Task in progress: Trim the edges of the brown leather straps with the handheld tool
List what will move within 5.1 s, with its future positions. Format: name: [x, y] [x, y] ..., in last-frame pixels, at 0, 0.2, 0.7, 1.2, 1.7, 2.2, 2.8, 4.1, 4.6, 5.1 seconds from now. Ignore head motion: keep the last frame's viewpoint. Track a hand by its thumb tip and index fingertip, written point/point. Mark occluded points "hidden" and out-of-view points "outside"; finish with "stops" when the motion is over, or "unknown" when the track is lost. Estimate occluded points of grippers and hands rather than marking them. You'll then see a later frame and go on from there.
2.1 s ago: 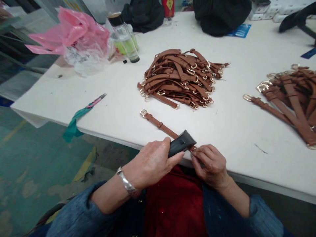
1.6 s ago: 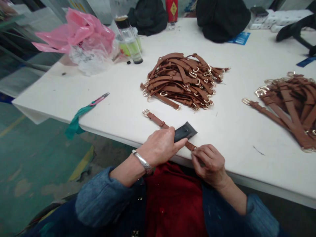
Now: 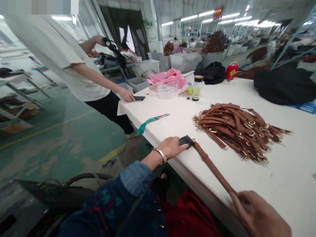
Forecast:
black handheld trimmer: [185, 141] [183, 141] [190, 135] [191, 135] [190, 137] [189, 138] [189, 139] hidden [182, 156] [179, 160]
brown leather buckle strap: [213, 169] [211, 165] [204, 156] [204, 157] [204, 158] [204, 157] [203, 157] hidden hidden hidden
brown leather buckle strap: [212, 136] [212, 136] [212, 136] [212, 136] [212, 136] [212, 136] [212, 136] [212, 136] [212, 136] [212, 118]
left hand: [188, 145]/[178, 146] [187, 145]/[177, 145] [192, 139]/[182, 141] [193, 138]/[183, 141] [192, 139]/[181, 142] stops
right hand: [231, 193]/[236, 193] [214, 169]/[218, 160] [203, 158]/[203, 154] stops

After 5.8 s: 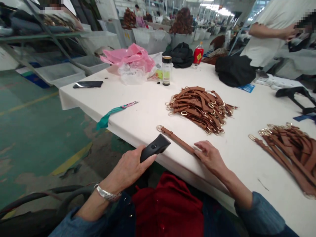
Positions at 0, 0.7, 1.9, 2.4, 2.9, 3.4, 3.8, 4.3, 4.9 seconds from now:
black handheld trimmer: [155, 147] [193, 151] [191, 155] [192, 151] [194, 147] [187, 149] [196, 155] [194, 153] [195, 146]
brown leather buckle strap: [185, 145] [188, 142] [193, 137] [194, 137] [196, 137] [194, 139] [197, 141] stops
left hand: [155, 156]/[148, 156] [196, 157]/[184, 157] [193, 160]/[182, 160] [193, 158]/[182, 157] [194, 153]/[183, 151] [188, 157]/[177, 156] [197, 162]/[185, 159] [199, 158]/[185, 156] [198, 153]/[185, 151]
right hand: [196, 152]/[194, 147] [202, 160]/[202, 158] [202, 161]/[203, 160] [201, 161]/[203, 160] [201, 161]/[204, 159] [207, 166]/[204, 165] stops

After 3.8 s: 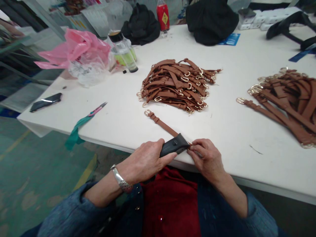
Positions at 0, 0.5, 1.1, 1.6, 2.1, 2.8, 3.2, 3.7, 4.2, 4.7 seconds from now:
black handheld trimmer: [174, 145] [173, 143] [173, 135] [180, 136] [179, 132] [182, 137] [151, 133] [149, 149] stops
brown leather buckle strap: [170, 130] [169, 130] [169, 128] [170, 128] [169, 127] [172, 127] [192, 140] [196, 148] stops
left hand: [175, 153]/[164, 153] [176, 148]/[164, 149] [175, 143]/[164, 144] [181, 142]/[170, 143] [181, 139]/[170, 140] [184, 143]/[173, 144] [152, 138]/[144, 142] [149, 158]/[141, 159] stops
right hand: [190, 151]/[189, 151] [190, 151]/[189, 151] [190, 150]/[189, 151] [190, 150]/[189, 150] [190, 150]/[190, 151] [192, 150]/[194, 149] [216, 153]/[211, 147] [185, 152]/[180, 144] [186, 149]/[183, 147] [173, 150]/[175, 150]

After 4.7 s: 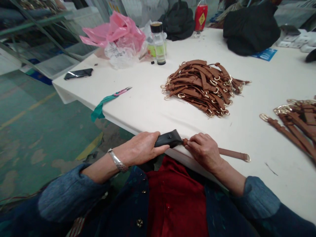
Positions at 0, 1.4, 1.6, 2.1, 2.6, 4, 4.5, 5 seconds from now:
black handheld trimmer: [168, 139] [168, 140] [173, 138] [169, 137] [177, 137] [168, 131] [170, 141] [173, 142]
brown leather buckle strap: [213, 149] [213, 150] [214, 150] [214, 151] [214, 151] [210, 149] [202, 146] [203, 148]
left hand: [170, 147]/[159, 145] [170, 146]/[160, 144] [175, 145]/[163, 142] [169, 143]/[159, 142] [175, 144]/[166, 142] [169, 139]/[158, 136] [171, 151]/[163, 143] [175, 151]/[165, 143]
right hand: [188, 146]/[189, 146] [188, 134]/[189, 138] [188, 133]/[189, 137] [195, 147]/[193, 143] [198, 146]/[193, 144] [191, 143]/[190, 144] [186, 139]/[186, 141] [189, 138]/[188, 140]

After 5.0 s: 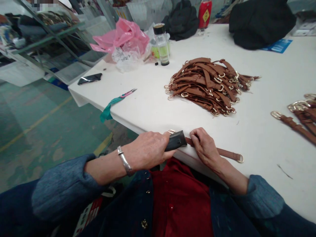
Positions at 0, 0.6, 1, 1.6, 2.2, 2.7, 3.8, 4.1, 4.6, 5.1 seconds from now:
black handheld trimmer: [175, 141] [177, 137] [180, 137] [175, 140] [160, 132] [166, 125] [167, 134] [180, 132] [178, 134] [169, 127]
left hand: [177, 151]/[168, 142] [178, 147]/[169, 140] [181, 144]/[172, 136] [176, 149]/[166, 142] [162, 138]/[151, 139] [167, 131]/[157, 131] [169, 138]/[159, 140] [182, 137]/[169, 135] [181, 139]/[168, 136] [170, 132]/[160, 134]
right hand: [193, 137]/[191, 139] [195, 140]/[191, 134] [196, 140]/[192, 133] [196, 140]/[191, 134] [189, 140]/[186, 140] [191, 138]/[189, 138] [190, 142]/[189, 140] [192, 142]/[190, 141] stops

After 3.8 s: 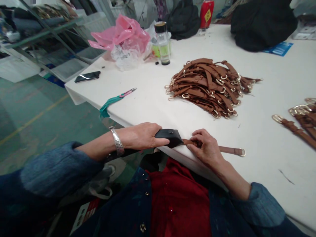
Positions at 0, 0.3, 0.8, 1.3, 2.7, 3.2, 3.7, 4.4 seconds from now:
black handheld trimmer: [168, 137] [181, 135] [180, 137] [171, 130] [159, 126] [153, 129] [152, 135] [147, 133]
brown leather buckle strap: [209, 147] [211, 147] [211, 147] [210, 147] [244, 139] hidden hidden hidden
left hand: [171, 141]/[160, 142] [184, 141]/[170, 138] [183, 143]/[169, 138] [172, 134]/[161, 136] [159, 131]/[154, 133] [153, 135]/[148, 136] [150, 142]/[147, 142] [147, 139]/[144, 139]
right hand: [191, 145]/[190, 142] [193, 145]/[192, 143] [193, 145]/[193, 142] [194, 146]/[193, 142] [230, 135]/[232, 133] [302, 102]/[313, 93] unknown

